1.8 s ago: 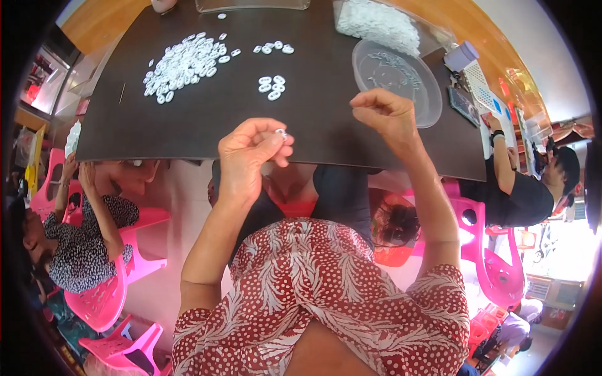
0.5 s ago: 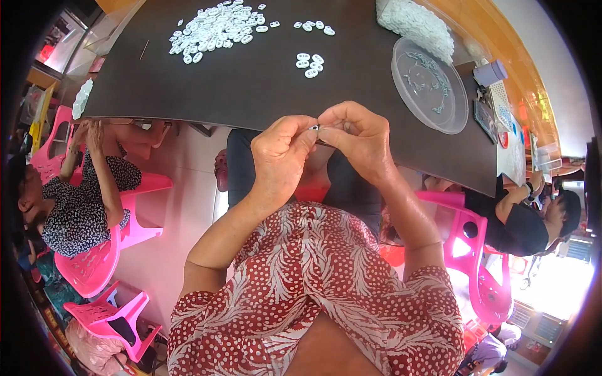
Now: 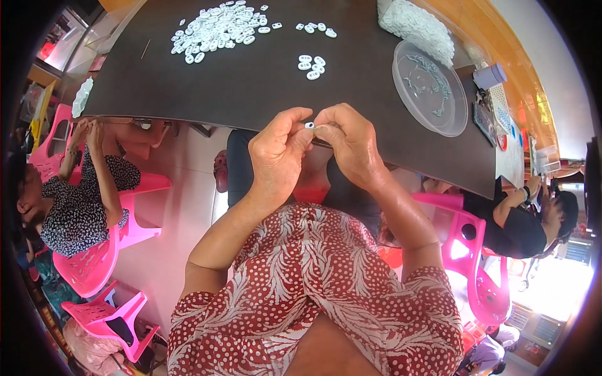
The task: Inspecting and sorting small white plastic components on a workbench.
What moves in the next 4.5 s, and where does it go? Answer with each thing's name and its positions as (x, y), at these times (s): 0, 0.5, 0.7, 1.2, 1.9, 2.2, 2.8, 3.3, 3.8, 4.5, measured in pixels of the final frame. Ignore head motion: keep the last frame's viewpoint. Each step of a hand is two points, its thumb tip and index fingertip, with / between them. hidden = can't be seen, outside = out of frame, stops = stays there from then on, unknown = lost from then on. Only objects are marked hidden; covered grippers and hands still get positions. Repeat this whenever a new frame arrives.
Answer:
small white plastic insert: (309, 125) (300, 118) (301, 122) (298, 121) (281, 109) (286, 109) (292, 114) (289, 112) (290, 116) (289, 119)
white oval two-hole plastic shell: (313, 75) (313, 75) (313, 75) (313, 75) (314, 86) (320, 94) (311, 105) (299, 107) (304, 102) (295, 107)
left hand: (311, 132)/(308, 115) (301, 123)/(299, 111) (302, 126)/(300, 113) (298, 126)/(298, 112) (282, 111)/(285, 102) (285, 110)/(289, 101) (293, 114)/(296, 107) (287, 112)/(291, 107) (290, 117)/(291, 106) (290, 120)/(287, 104)
right hand: (322, 128)/(322, 126) (315, 126)/(313, 121) (315, 124)/(313, 123) (311, 123)/(311, 122) (321, 87)/(317, 81) (325, 97)/(321, 88) (316, 99)/(311, 97) (308, 104)/(305, 101) (316, 103)/(314, 96) (306, 106)/(306, 105)

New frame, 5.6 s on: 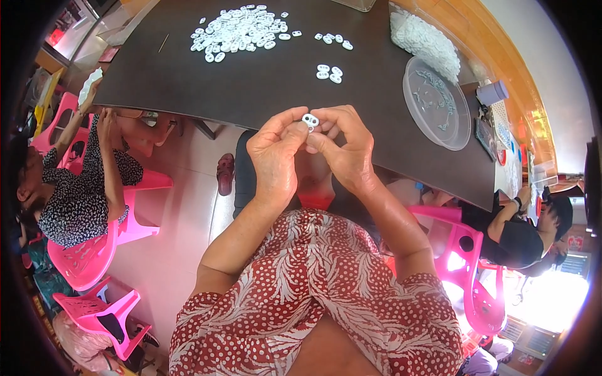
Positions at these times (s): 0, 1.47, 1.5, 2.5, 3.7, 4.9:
small white plastic insert: (309, 128) (306, 137) (306, 137) (301, 143) hidden hidden
white oval two-hole plastic shell: (310, 120) (305, 130) (305, 130) (301, 138) (346, 114) hidden
left hand: (300, 124)/(303, 111) (298, 135)/(301, 121) (298, 136)/(300, 122) (292, 141)/(294, 126) (312, 113)/(315, 98) (325, 75)/(332, 68)
right hand: (313, 137)/(316, 116) (310, 145)/(311, 126) (309, 145)/(311, 126) (301, 148)/(308, 130) (353, 117)/(357, 111) (456, 29)/(454, 30)

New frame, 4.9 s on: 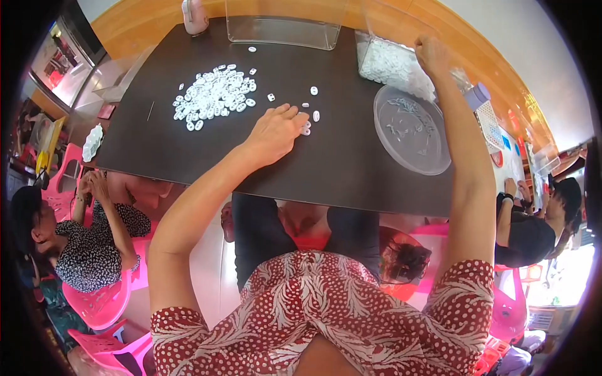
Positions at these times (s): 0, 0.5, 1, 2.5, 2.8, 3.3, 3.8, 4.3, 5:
small white plastic insert: (271, 97) hidden hidden (297, 195) (298, 196) (303, 202) (301, 199) (299, 198) (298, 187)
left hand: (296, 126)/(302, 118) (263, 99)/(270, 98) (261, 103)/(262, 105) (299, 198)/(297, 187) (298, 198)/(297, 188) (298, 197)/(296, 192) (297, 192)/(296, 189) (295, 193)/(294, 191) (298, 184)/(299, 180)
right hand: (420, 44)/(419, 45) (394, 68)/(395, 61) (406, 131)/(405, 126) (402, 140)/(402, 130) (409, 137)/(407, 129) (400, 118)/(400, 115) (395, 112)/(398, 114) (394, 114)/(393, 113) (372, 145)/(370, 139)

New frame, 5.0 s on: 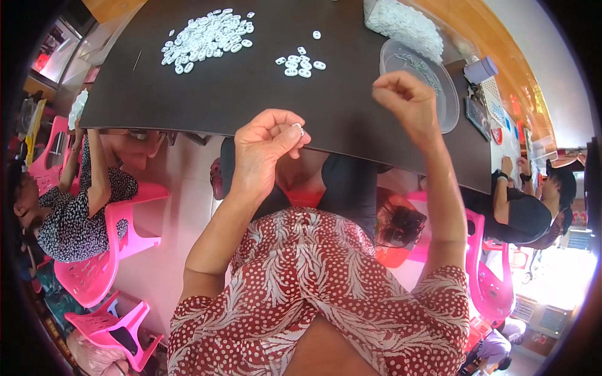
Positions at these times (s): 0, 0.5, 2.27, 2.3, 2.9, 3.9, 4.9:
small white plastic insert: (298, 128) (293, 130) (291, 140) (291, 141) (289, 130) (281, 117) (288, 122)
white oval two-hole plastic shell: (319, 65) (319, 65) (319, 65) (319, 65) (319, 65) (319, 65) (305, 111)
small metal spring: hidden (307, 125) (295, 139) (295, 139) hidden (287, 115) (294, 119)
left hand: (297, 126)/(299, 122) (294, 130)/(295, 124) (289, 140)/(292, 137) (290, 140)/(292, 137) (287, 129)/(288, 128) (276, 115)/(280, 114) (282, 120)/(288, 114)
right hand: (380, 93)/(378, 87) (317, 130)/(314, 123) (301, 142)/(299, 133) (300, 142)/(299, 133) (293, 132)/(292, 124) (332, 73)/(329, 64) (308, 100)/(304, 109)

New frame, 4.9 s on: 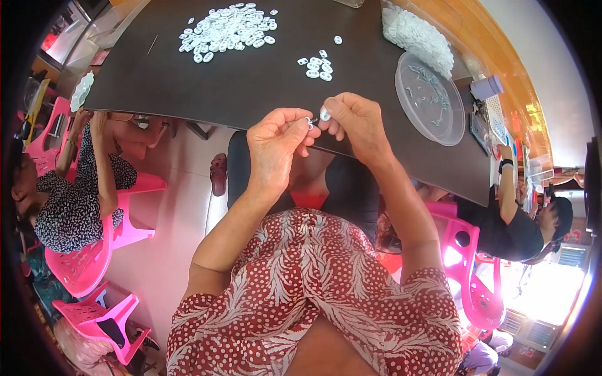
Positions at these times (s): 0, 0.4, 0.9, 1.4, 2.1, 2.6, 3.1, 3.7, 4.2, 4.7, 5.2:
small white plastic insert: (309, 122) (303, 124) (302, 126) (302, 127) (302, 131) (302, 133) (299, 134) (300, 139) stops
white oval two-hole plastic shell: (325, 113) (318, 118) (312, 119) (305, 122) (303, 124) (303, 126) (300, 129) (301, 132) (299, 132) stops
left hand: (304, 120)/(309, 114) (299, 122)/(304, 116) (299, 125)/(304, 117) (298, 126)/(303, 118) (299, 128)/(300, 114) (293, 128)/(295, 118) (295, 132)/(298, 125) (297, 137)/(296, 139) (295, 136)/(295, 135) (291, 133)/(294, 121) (288, 135)/(292, 125)
right hand: (329, 103)/(324, 111) (321, 119)/(313, 113) (318, 121)/(311, 113) (313, 123)/(308, 120) (312, 133)/(309, 120) (307, 138)/(308, 118) (311, 135)/(307, 121) (310, 138)/(307, 123) (308, 138)/(305, 127) (301, 147)/(299, 129) (298, 147)/(299, 128)

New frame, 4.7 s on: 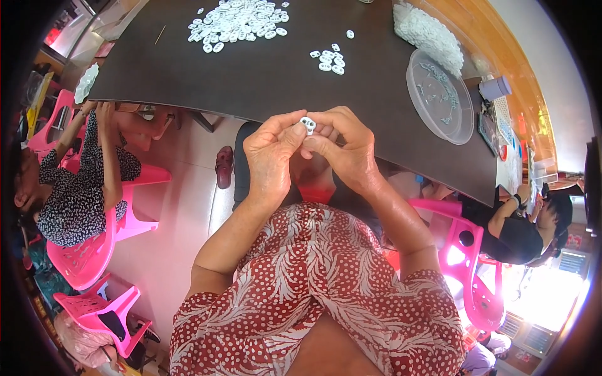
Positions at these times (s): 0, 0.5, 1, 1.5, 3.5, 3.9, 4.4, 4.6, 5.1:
small white plastic insert: (315, 54) (315, 54) (315, 54) (315, 54) (305, 58) (320, 108) (326, 120) stops
left hand: (303, 126)/(306, 114) (301, 128)/(305, 118) (298, 130)/(302, 120) (292, 131)/(299, 125) (297, 63)/(298, 57) (309, 111)/(308, 106) (318, 124)/(316, 119) stops
right hand: (313, 140)/(312, 122) (310, 140)/(312, 121) (310, 136)/(312, 119) (300, 144)/(309, 124) (467, 21)/(472, 16) (436, 86)/(432, 80) (430, 93)/(431, 93) (431, 96)/(429, 87) (421, 91)/(421, 87)

